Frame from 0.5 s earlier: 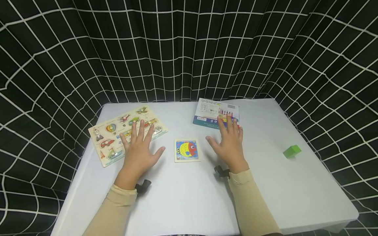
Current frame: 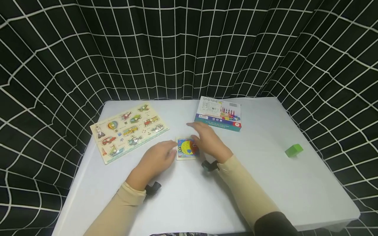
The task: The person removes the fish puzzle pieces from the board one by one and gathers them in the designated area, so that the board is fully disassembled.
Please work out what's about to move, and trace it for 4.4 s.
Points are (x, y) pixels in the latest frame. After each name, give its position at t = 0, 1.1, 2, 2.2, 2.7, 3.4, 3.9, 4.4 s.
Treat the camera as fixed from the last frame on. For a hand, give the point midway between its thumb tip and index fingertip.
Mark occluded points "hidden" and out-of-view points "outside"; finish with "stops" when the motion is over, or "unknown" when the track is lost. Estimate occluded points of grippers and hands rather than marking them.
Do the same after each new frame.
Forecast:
blue corner puzzle piece: (181, 142) (180, 142) (181, 142) (181, 141) (186, 139) (204, 140) hidden hidden
left hand: (179, 147) (185, 158) stops
right hand: (195, 131) (183, 143) (183, 140) (184, 139) (191, 137) (208, 139) (199, 138) (187, 142)

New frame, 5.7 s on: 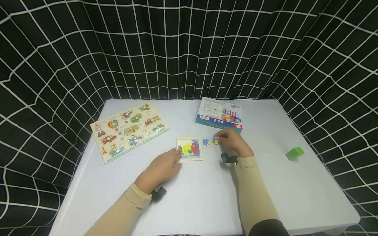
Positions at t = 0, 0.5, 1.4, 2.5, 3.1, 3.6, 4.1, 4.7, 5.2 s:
blue corner puzzle piece with red tip: (196, 142) (196, 142) (196, 142) (195, 142) (223, 135) (227, 140) stops
right hand: (219, 138) (221, 139) (196, 146) (197, 146) (224, 134) (231, 138) (210, 137) (184, 149) (184, 149)

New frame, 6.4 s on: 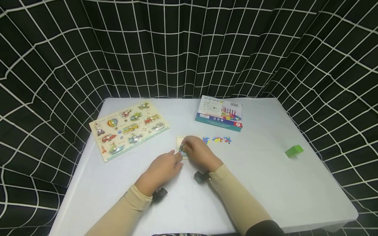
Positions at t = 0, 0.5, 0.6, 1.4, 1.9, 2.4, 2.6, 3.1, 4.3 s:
fish-tail puzzle piece: (182, 148) (210, 147) (208, 147) hidden hidden hidden hidden hidden (208, 148)
yellow fish-body puzzle piece: (189, 147) (189, 147) (189, 147) (189, 146) (189, 146) (190, 145) (190, 145) (190, 145) (218, 148)
right hand: (188, 146) (214, 146) (214, 146) (194, 146) (193, 146) (194, 144) (195, 144) (194, 143) (224, 146)

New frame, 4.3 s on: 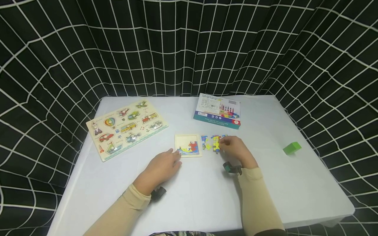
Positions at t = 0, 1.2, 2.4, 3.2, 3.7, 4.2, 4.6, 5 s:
red fish-face puzzle piece: (194, 145) (193, 145) (228, 146) stops
light blue corner puzzle piece: (182, 152) (182, 152) (182, 152) (182, 152) (180, 151) (181, 151) (181, 151) (200, 144)
right hand: (223, 144) (194, 145) (233, 144) (212, 141) (185, 150) (185, 150) (185, 150) (205, 142)

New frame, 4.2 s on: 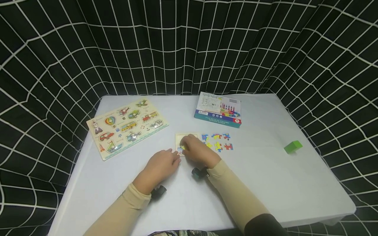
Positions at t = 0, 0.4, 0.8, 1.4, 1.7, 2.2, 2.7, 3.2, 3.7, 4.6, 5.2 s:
light blue corner puzzle piece: (181, 150) (181, 150) (200, 143) (208, 156) (208, 156) hidden hidden hidden (209, 156) stops
yellow and blue fish-belly puzzle piece: (189, 150) (189, 150) (189, 150) (189, 150) (189, 150) (188, 150) (188, 150) (191, 148) (219, 155) hidden hidden
right hand: (186, 149) (185, 149) (206, 141) (214, 155) (213, 154) (192, 150) (192, 150) (197, 146) (225, 153) (205, 150) (197, 151)

